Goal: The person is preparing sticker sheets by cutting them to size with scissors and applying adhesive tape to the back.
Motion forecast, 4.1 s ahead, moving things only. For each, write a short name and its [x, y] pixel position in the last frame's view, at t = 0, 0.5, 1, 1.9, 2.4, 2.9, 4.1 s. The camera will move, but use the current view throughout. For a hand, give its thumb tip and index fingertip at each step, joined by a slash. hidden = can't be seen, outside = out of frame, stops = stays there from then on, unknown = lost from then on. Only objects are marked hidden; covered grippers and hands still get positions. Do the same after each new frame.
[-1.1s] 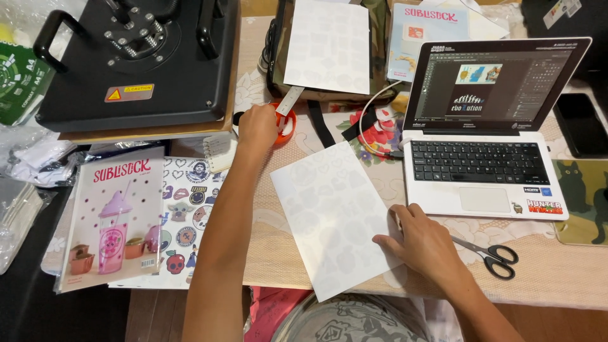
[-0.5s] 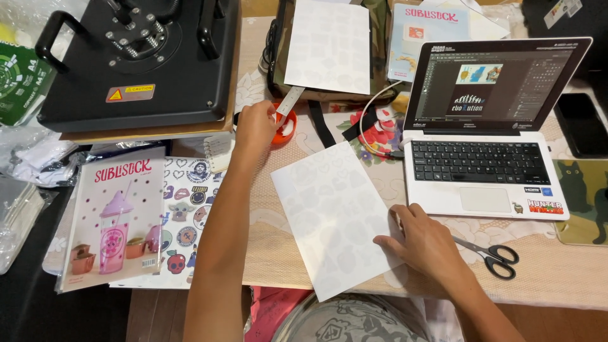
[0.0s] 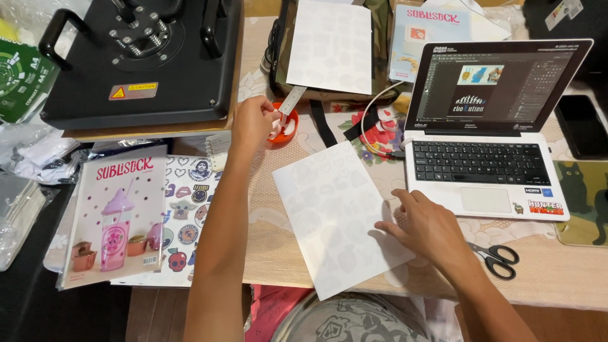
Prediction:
small white piece of adhesive tape: hidden hidden [352, 154] [354, 164] [354, 165] [354, 170] [361, 172]
left hand: [277, 117]/[274, 112] [319, 124]/[324, 107] [342, 156]/[351, 133] [348, 170]/[352, 153] [348, 173]/[348, 154] [347, 172]/[346, 159] [359, 172]/[357, 160]
right hand: [379, 224]/[395, 194] [356, 151]/[356, 130] [367, 152]/[363, 145] [368, 165]/[359, 160] [365, 161]/[355, 159] [368, 165]/[361, 166] [368, 174]/[371, 166]

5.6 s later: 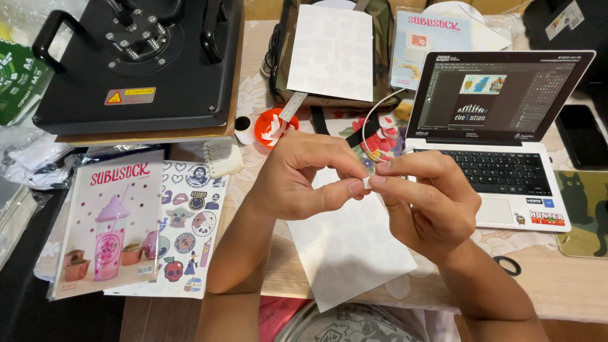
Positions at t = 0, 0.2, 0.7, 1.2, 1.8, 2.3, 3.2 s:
small white piece of adhesive tape: [367, 182] [368, 181] [366, 180] [366, 177] [367, 173] [369, 173] [369, 166]
left hand: [363, 184]/[367, 185] [363, 183]/[368, 184] [364, 181]/[368, 183] [365, 180]/[365, 182] [362, 172]/[367, 174] [369, 181]/[369, 176] [363, 169]/[366, 173]
right hand: [383, 184]/[377, 183] [384, 183]/[378, 182] [384, 181]/[377, 181] [382, 181]/[374, 180] [373, 177]/[377, 171] [381, 175]/[378, 173] [375, 168]/[375, 167]

